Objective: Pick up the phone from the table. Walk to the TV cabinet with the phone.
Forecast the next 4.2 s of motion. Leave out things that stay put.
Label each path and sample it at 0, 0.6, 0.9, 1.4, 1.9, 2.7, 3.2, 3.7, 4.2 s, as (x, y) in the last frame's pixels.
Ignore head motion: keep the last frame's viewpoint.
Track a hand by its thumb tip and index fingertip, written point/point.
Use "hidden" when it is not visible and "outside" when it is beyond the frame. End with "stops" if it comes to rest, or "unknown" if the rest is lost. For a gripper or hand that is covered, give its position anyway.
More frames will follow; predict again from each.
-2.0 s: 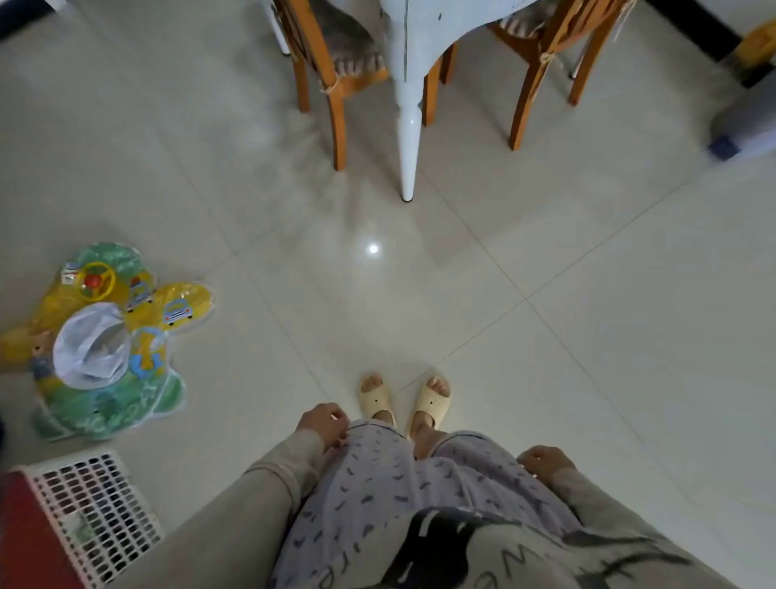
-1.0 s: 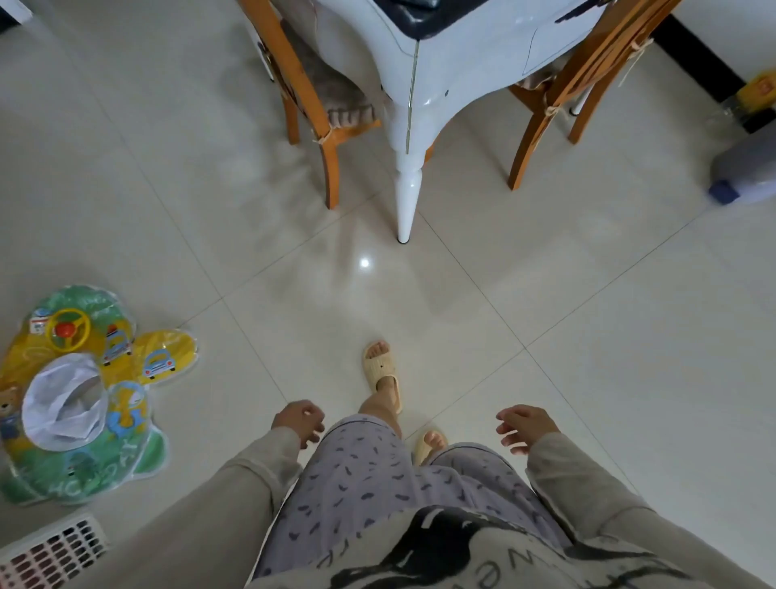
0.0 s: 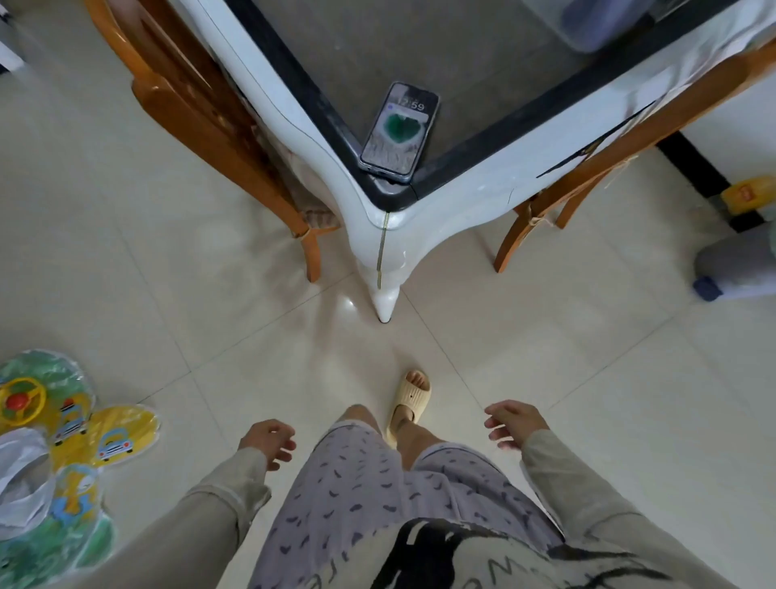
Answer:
smartphone in a clear case: (400, 131) (400, 131) (404, 132) (410, 141) (354, 282) (330, 340) (426, 374) (515, 474) (605, 546)
left hand: (287, 434)/(293, 440) (355, 262)/(368, 265) (391, 136)/(384, 122) (415, 145)/(392, 135) (352, 289)/(346, 262) (324, 344)/(329, 322) (427, 380)/(444, 356) (529, 492)/(552, 457) (620, 568)/(637, 564)
right hand: (493, 412)/(486, 415) (492, 398)/(488, 402) (499, 392)/(495, 394) (508, 400)/(502, 401) (499, 383)/(494, 387) (520, 437)/(512, 433) outside outside outside

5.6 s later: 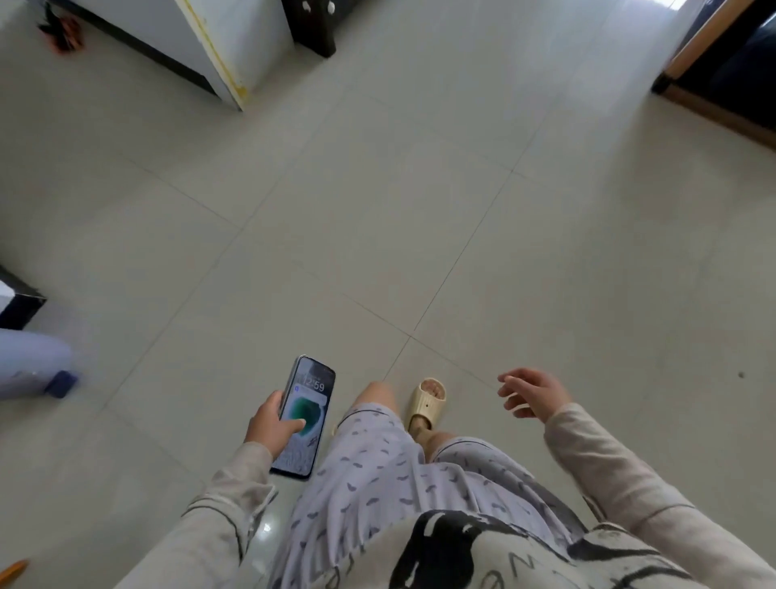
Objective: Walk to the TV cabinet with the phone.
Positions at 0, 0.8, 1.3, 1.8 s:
smartphone in a clear case: (303, 417) (349, 165) (383, 85) (397, 25)
left hand: (298, 426)/(296, 406) (347, 169)/(343, 159) (382, 79)/(360, 77) (396, 25)/(388, 24)
right hand: (503, 380)/(494, 379) (523, 208)/(515, 206) (533, 93)/(528, 95) outside

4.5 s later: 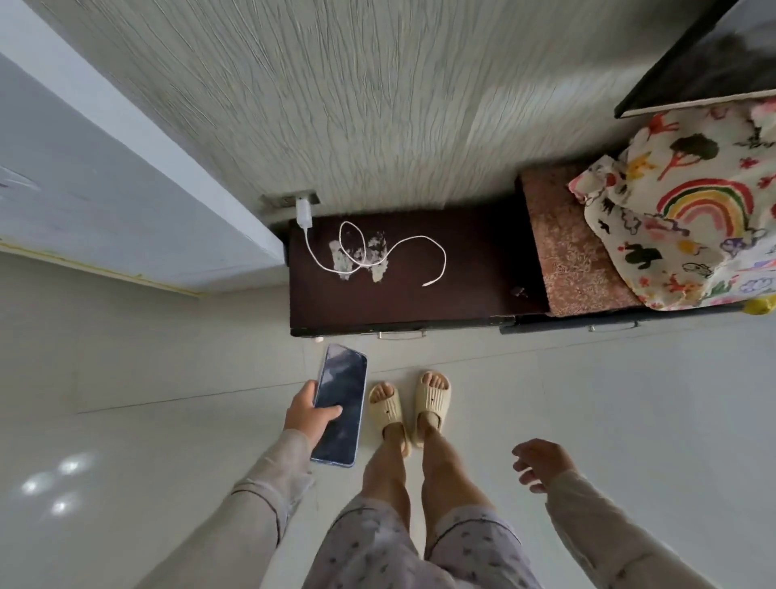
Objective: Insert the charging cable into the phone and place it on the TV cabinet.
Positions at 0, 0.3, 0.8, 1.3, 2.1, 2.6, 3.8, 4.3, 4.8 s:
smartphone in a clear case: (339, 404) (360, 363) (360, 333) (358, 324) (367, 313) (359, 316) (390, 271) (399, 281) (397, 283)
white charging cable: (367, 261) (367, 261) (368, 264) (366, 263) (365, 263) (366, 270) (357, 257) (357, 276) (352, 280)
left hand: (338, 410)/(330, 397) (361, 363)/(348, 356) (360, 337)/(357, 329) (359, 325)/(356, 318) (369, 309)/(372, 306) (363, 314)/(355, 313) (394, 277)/(390, 267) (399, 287)/(395, 279) (385, 297)/(384, 290)
right hand: (521, 454)/(516, 458) (479, 354)/(474, 356) (432, 284)/(427, 273) (428, 295)/(429, 295) (398, 322)/(400, 326) (399, 330)/(399, 335) (451, 297)/(445, 294) (435, 307)/(427, 305) (430, 316)/(428, 312)

